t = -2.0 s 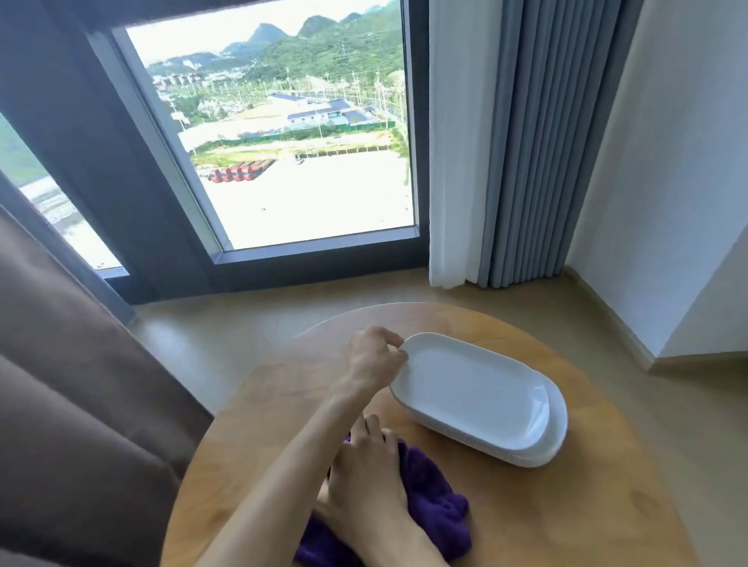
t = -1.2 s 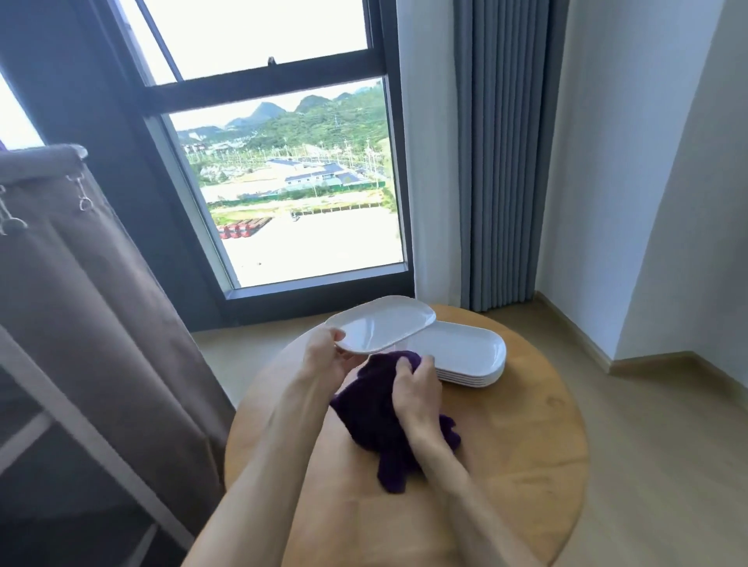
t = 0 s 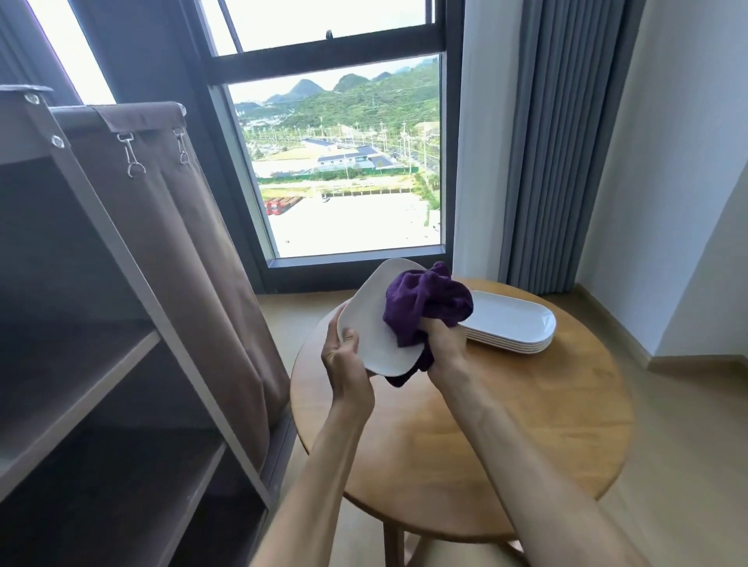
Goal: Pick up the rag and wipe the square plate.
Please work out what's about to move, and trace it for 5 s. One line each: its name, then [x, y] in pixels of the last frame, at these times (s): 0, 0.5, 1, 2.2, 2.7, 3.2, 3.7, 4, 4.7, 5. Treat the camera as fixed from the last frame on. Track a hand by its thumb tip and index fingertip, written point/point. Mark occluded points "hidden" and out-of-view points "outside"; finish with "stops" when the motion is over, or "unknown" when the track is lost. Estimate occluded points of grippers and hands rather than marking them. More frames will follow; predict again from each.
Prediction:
purple rag: [423, 306] [432, 330] [419, 327] [362, 331] [364, 328] [401, 335] [380, 311] [376, 366] [421, 337] [403, 356]
white rounded rectangular plate: [383, 317] [377, 323] [366, 285] [378, 327] [371, 341] [388, 359] [391, 347] [348, 333] [396, 350] [385, 361]
left hand: [349, 330]/[352, 301] [366, 343]/[354, 325] [368, 321]/[363, 304] [354, 329]/[381, 318] [341, 305]/[380, 302] [389, 339]/[407, 325] [365, 294]/[391, 292] [344, 310]/[361, 323] [396, 343]/[411, 334] [359, 319]/[407, 320]
right hand: [406, 325]/[413, 316] [415, 329]/[415, 328] [402, 334]/[400, 321] [364, 338]/[362, 302] [362, 318]/[354, 309] [402, 329]/[409, 333] [374, 299]/[372, 294] [375, 367]/[371, 356] [437, 319]/[430, 306] [408, 331]/[410, 314]

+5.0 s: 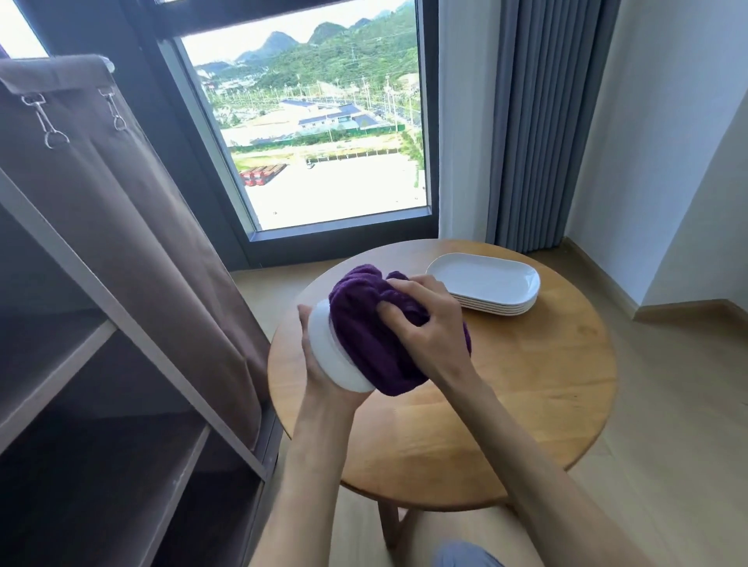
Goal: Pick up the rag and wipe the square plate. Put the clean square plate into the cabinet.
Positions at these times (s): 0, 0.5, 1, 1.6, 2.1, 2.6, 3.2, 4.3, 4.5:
purple rag: [376, 330] [385, 289] [397, 332] [424, 348] [414, 333] [363, 353] [359, 296] [435, 361] [465, 358]
white rounded rectangular plate: [356, 337] [369, 333] [360, 305] [380, 321] [378, 332] [347, 308] [371, 337] [296, 321] [282, 313]
left hand: [324, 294]/[379, 290] [341, 320]/[374, 288] [372, 309]/[394, 276] [401, 308]/[349, 315] [348, 307]/[378, 297] [306, 284]/[370, 292] [351, 305]/[371, 287] [262, 301]/[271, 294] [258, 288]/[217, 289]
right hand: [378, 303]/[379, 285] [382, 258]/[384, 268] [394, 308]/[397, 333] [408, 313]/[405, 317] [385, 313]/[396, 304] [341, 326]/[369, 341] [347, 272]/[359, 280] [415, 325]/[423, 301] [324, 320]/[325, 329]

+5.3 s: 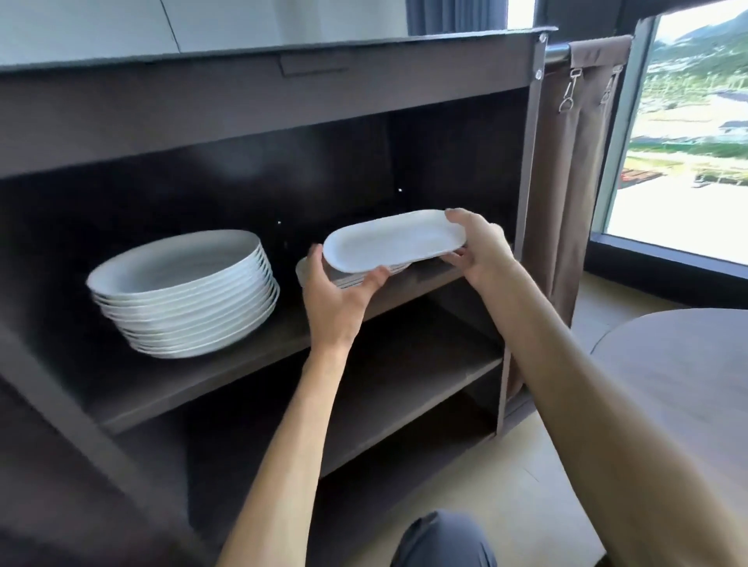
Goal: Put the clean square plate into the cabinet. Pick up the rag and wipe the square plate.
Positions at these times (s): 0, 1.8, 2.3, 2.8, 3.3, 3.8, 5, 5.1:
left hand: [389, 266]/[329, 239] outside outside outside outside [715, 341]/outside outside outside
right hand: [443, 217]/[449, 222] [719, 419]/[736, 421] unknown

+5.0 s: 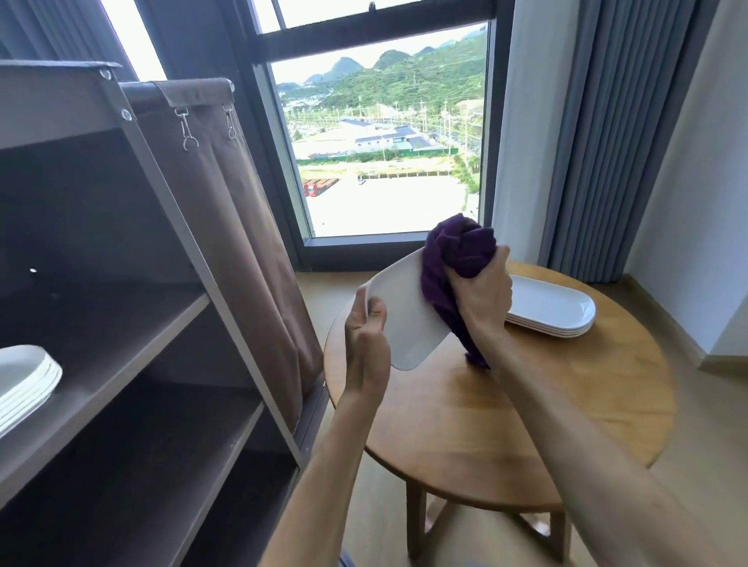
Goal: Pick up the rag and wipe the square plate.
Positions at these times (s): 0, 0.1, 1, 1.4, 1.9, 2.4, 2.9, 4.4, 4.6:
purple rag: [456, 271] [450, 266] [404, 281] [434, 332] [438, 309] [442, 331] [470, 347] [413, 363] [407, 323]
white rounded rectangular plate: [411, 306] [410, 303] [393, 313] [396, 295] [410, 327] [415, 346] [410, 311] [380, 315] [412, 354]
left hand: [378, 295]/[390, 278] [380, 293]/[398, 280] [362, 303]/[375, 287] [367, 306]/[373, 287] [360, 283]/[380, 273] [368, 294]/[381, 302] [373, 323]/[369, 322] [355, 285]/[388, 306] [377, 307]/[395, 299]
right hand: [436, 252]/[479, 256] [432, 245]/[474, 248] [400, 272]/[409, 267] [426, 286]/[420, 285] [411, 295]/[417, 305] [406, 310]/[412, 320] [453, 307]/[453, 307] [387, 353]/[380, 338] [376, 305]/[379, 298]

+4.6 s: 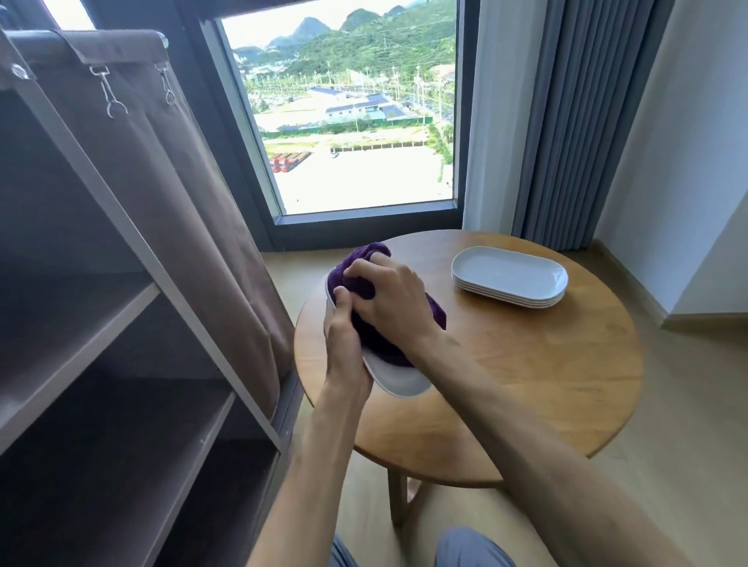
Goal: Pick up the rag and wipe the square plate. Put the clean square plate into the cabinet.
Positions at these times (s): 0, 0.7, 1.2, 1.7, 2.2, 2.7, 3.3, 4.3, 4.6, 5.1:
purple rag: [376, 304] [430, 382] [435, 341] [437, 335] [437, 335] [437, 335] [437, 335] [437, 335] [441, 360] [440, 356]
white rounded rectangular plate: [380, 339] [361, 296] [321, 294] [324, 280] [73, 332] outside outside outside hidden hidden
left hand: [344, 289]/[363, 279] [354, 281]/[333, 262] [286, 285]/[273, 275] [279, 280]/[248, 271] [70, 366]/outside outside outside [258, 294]/[260, 289] [453, 251]/[447, 252] [459, 267]/[460, 271]
right hand: [342, 287]/[345, 280] [386, 343]/[382, 345] [439, 301]/[469, 289] [384, 290]/[386, 270] [183, 271]/[182, 273] outside outside [320, 282]/[318, 280] [413, 320]/[428, 303] [416, 315]/[427, 297]

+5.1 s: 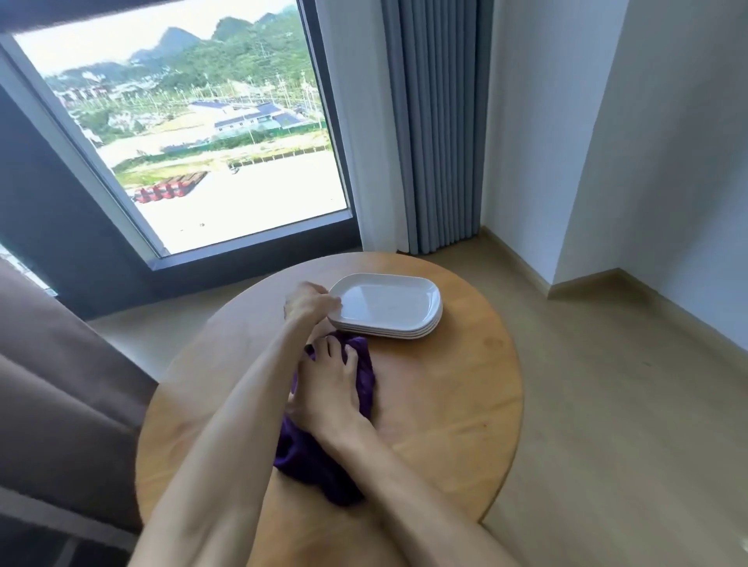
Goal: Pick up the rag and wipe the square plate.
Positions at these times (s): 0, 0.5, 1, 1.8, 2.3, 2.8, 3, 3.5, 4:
purple rag: [325, 421] [322, 422] [324, 419] [257, 418] [274, 367] [264, 406] [261, 423] [272, 378] [265, 383]
white rounded rectangular plate: [383, 302] [368, 300] [321, 304] [225, 370] [173, 405] [191, 381] [176, 372] [162, 358] [159, 404]
left hand: [334, 306]/[334, 311] [307, 298]/[313, 301] [278, 300]/[290, 299] [184, 389]/[203, 368] [155, 415]/[173, 388] [185, 409]/[243, 373] [165, 403]/[205, 364] [157, 390]/[137, 373] [143, 380]/[154, 387]
right hand: [284, 383]/[297, 354] [286, 380]/[302, 361] [305, 369]/[313, 353] [179, 402]/[183, 389] [229, 312]/[244, 296] [232, 387]/[249, 386] [220, 397]/[233, 391] [258, 329]/[267, 329] [217, 344]/[213, 326]

